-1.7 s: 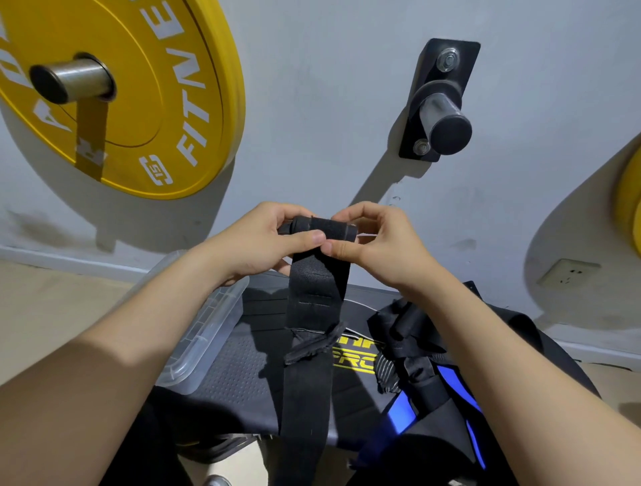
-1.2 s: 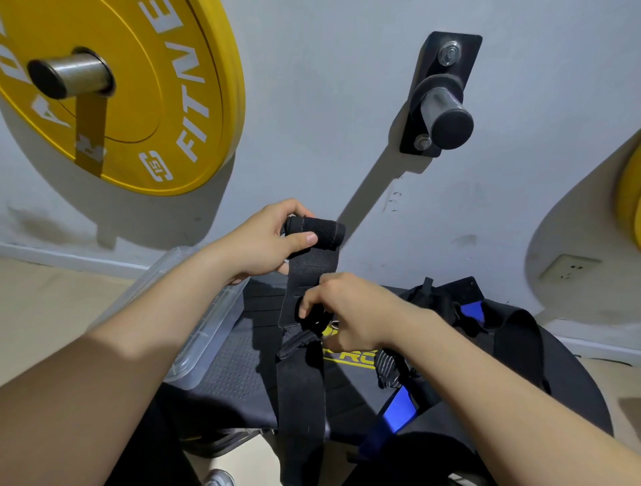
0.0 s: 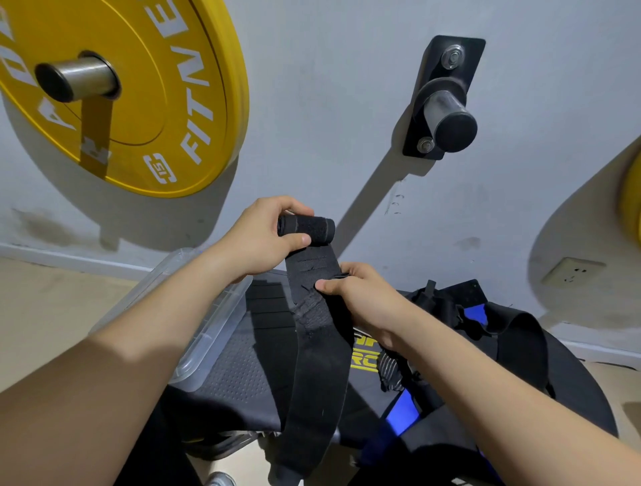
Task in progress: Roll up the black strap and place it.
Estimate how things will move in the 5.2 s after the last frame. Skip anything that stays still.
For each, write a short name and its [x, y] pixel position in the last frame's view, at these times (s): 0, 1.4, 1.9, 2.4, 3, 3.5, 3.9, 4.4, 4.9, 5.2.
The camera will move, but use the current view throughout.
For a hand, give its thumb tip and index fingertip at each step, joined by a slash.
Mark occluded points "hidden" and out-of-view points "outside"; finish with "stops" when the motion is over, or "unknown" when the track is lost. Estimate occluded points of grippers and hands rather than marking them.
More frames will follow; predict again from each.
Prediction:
black wrist strap with white logo: [314, 273] [345, 263] [343, 263] [339, 246] [327, 240] [340, 243] [342, 257] [335, 253] [339, 252] [336, 247]
left hand: [306, 236]/[312, 214] [342, 249]/[331, 241] [339, 254]/[344, 225] [345, 234]/[347, 204] [329, 225]/[327, 193] [326, 254]/[347, 211] [314, 255]/[351, 231] [330, 276]/[354, 239] [330, 282]/[357, 231] [341, 279]/[354, 227]
right hand: [319, 286]/[311, 283] [357, 257]/[347, 258] [352, 225]/[348, 234] [355, 223]/[350, 216] [342, 234]/[335, 248] [358, 244]/[346, 235] [356, 254]/[353, 218] [343, 272]/[336, 256] [351, 252]/[350, 268] [354, 254]/[344, 260]

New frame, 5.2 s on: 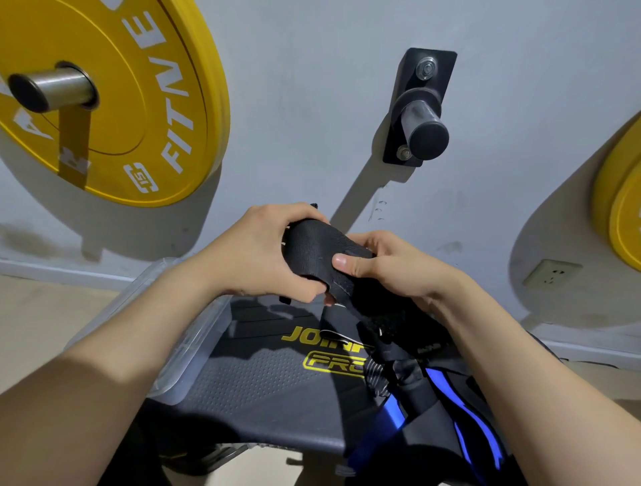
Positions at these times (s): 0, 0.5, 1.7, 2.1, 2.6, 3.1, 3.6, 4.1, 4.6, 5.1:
black wrist strap with white logo: [316, 255] [317, 242] [318, 238] [326, 273] [336, 248] [329, 220] [322, 263] [311, 226] [321, 259] [310, 241]
left hand: [320, 286]/[332, 234] [335, 242]/[333, 200] [334, 250]/[325, 201] [321, 308]/[348, 242] [328, 286]/[340, 225] [343, 220]/[347, 207] [325, 297]/[333, 239] [328, 238]/[328, 205] [335, 306]/[339, 229] [330, 284]/[323, 217]
right hand: [333, 261]/[324, 267] [329, 223]/[296, 232] [340, 202]/[293, 230] [307, 259]/[321, 252] [347, 242]/[344, 259] [344, 198]/[331, 230] [311, 255]/[336, 272] [335, 223]/[338, 266] [309, 242]/[335, 269] [327, 229]/[344, 256]

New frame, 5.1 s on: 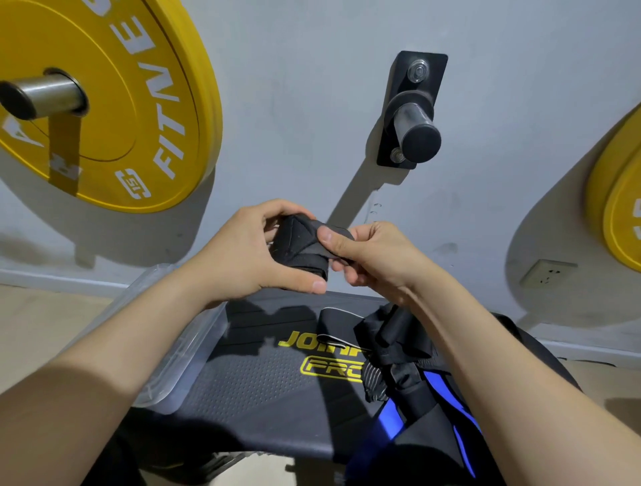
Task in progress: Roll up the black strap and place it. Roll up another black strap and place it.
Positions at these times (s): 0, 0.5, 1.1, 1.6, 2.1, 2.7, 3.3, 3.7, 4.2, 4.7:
black wrist strap with white logo: [302, 246] [263, 254] [225, 337] [220, 344] stops
black velcro wrap with yellow lettering: hidden hidden hidden hidden hidden [399, 327] [399, 327] [409, 327] [395, 308] [377, 337]
black padded support strap: hidden hidden hidden hidden hidden [504, 347] [511, 371] [519, 371] [488, 375] [457, 381]
left hand: [323, 289]/[315, 222] [272, 298]/[265, 222] [193, 360]/[200, 310] [192, 334]/[196, 299] [243, 296]/[248, 288] [386, 391]/[374, 392] [415, 407]/[405, 409] [430, 380]/[433, 387] [404, 312]/[417, 311] [354, 320]/[349, 305]
right hand: [319, 234]/[337, 261] [259, 232]/[248, 261] [241, 344]/[235, 323] [214, 374]/[230, 324] [264, 341]/[267, 323] [457, 365]/[462, 371] [476, 364]/[484, 370] [514, 362]/[523, 360] [409, 356]/[415, 324] [444, 358]/[416, 342]

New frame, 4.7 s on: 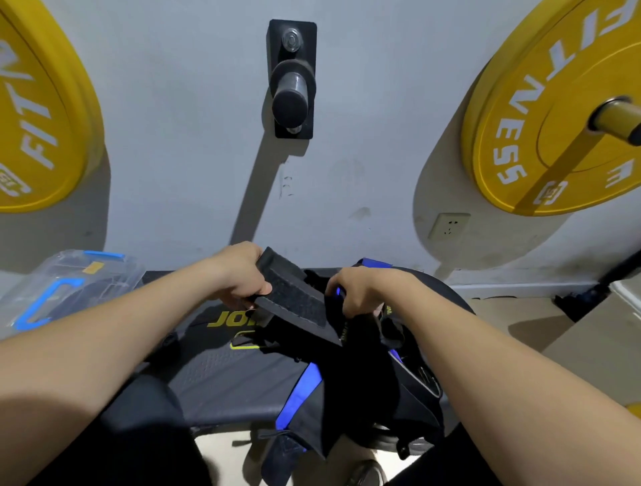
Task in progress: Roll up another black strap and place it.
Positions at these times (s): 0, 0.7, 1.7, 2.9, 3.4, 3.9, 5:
black strap with thumb hole: hidden hidden hidden [300, 255] [277, 295] [244, 281] [246, 334]
black velcro wrap with yellow lettering: [295, 301] [316, 341] [356, 352] [320, 344] [320, 344] [298, 353] [313, 320]
black padded support strap: [366, 326] [349, 245] [379, 307] [391, 321] [406, 310] [370, 299] [373, 290]
left hand: [265, 287]/[261, 275] [273, 329]/[273, 304] [391, 370]/[385, 339] [288, 254]/[290, 264] [296, 295]/[271, 291] [230, 278]/[233, 272] [272, 314]/[307, 301]
right hand: [351, 308]/[331, 299] [372, 246]/[364, 255] [396, 345]/[376, 315] [379, 336]/[369, 321] [390, 302]/[403, 303] [326, 355]/[313, 323] [342, 327]/[350, 293]

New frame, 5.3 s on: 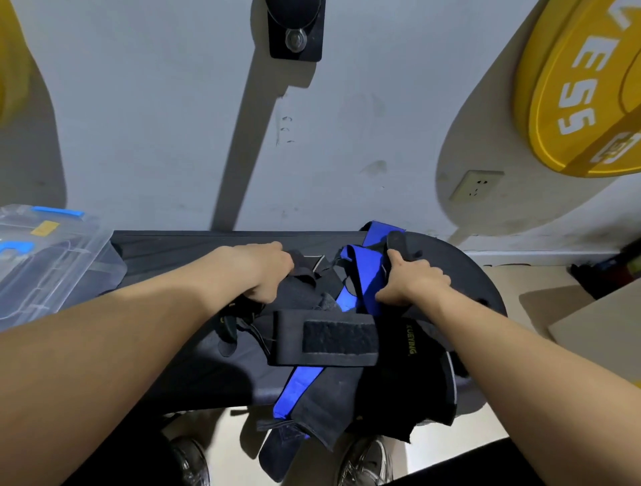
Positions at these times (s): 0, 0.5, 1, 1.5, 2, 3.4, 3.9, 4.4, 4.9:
black strap with thumb hole: [238, 311] [229, 307] [246, 311] [266, 308] [223, 324] [230, 285] [244, 244] [216, 248] [211, 218]
black strap with grey velcro tab: hidden hidden hidden hidden hidden [334, 186] [346, 180] [319, 159] [310, 105]
black padded support strap: [401, 261] [389, 257] [426, 256] [426, 259] [426, 259] hidden hidden hidden hidden
left hand: [256, 284]/[277, 276] [251, 285]/[263, 282] [291, 296]/[308, 285] [328, 265]/[281, 270] [244, 327]/[263, 307] [266, 293]/[250, 265] [270, 194]/[259, 204] [233, 207]/[213, 161] [212, 144]/[215, 159]
right hand: [387, 295]/[394, 250] [389, 253]/[375, 232] [422, 276]/[430, 249] [368, 282]/[363, 279] [335, 279]/[333, 271] [357, 191]/[338, 152] [345, 143]/[337, 148] [305, 117]/[294, 121] [308, 77]/[292, 74]

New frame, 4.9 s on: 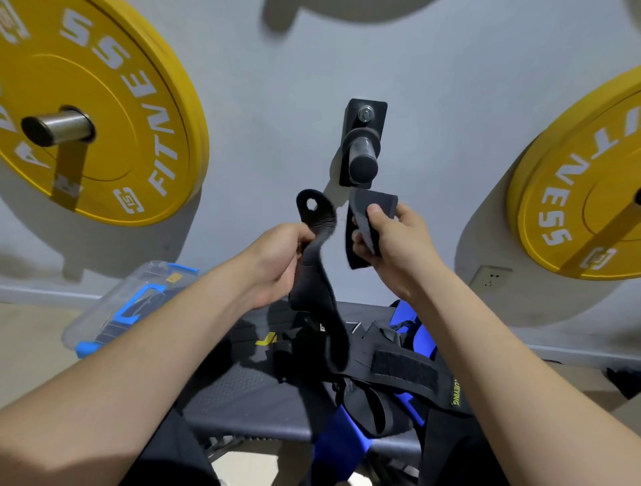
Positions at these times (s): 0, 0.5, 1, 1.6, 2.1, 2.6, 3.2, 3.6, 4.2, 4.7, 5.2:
black strap with thumb hole: [314, 276] [311, 290] [303, 298] [301, 293] [301, 296] [290, 288] [263, 320] [296, 277] [260, 322] [290, 332] [260, 324]
black strap with grey velcro tab: [371, 222] [352, 213] [339, 218] [342, 221] [327, 236] [342, 237] [356, 299] [343, 304] [335, 223] [323, 237] [319, 237]
left hand: [320, 239]/[324, 246] [317, 240]/[331, 256] [317, 260]/[334, 245] [303, 259]/[329, 244] [319, 232]/[330, 241] [332, 247]/[337, 252] [329, 285]/[313, 263] [319, 270]/[324, 245] [301, 255]/[293, 272] [303, 281]/[300, 279] [308, 235]/[312, 210]
right hand: [371, 210]/[362, 208] [342, 223]/[347, 205] [330, 232]/[336, 223] [337, 229]/[338, 220] [323, 239]/[330, 249] [345, 227]/[367, 244] [320, 265]/[337, 284] [325, 242]/[333, 273] [342, 215]/[338, 204] [332, 225]/[335, 202] [322, 232]/[327, 211]

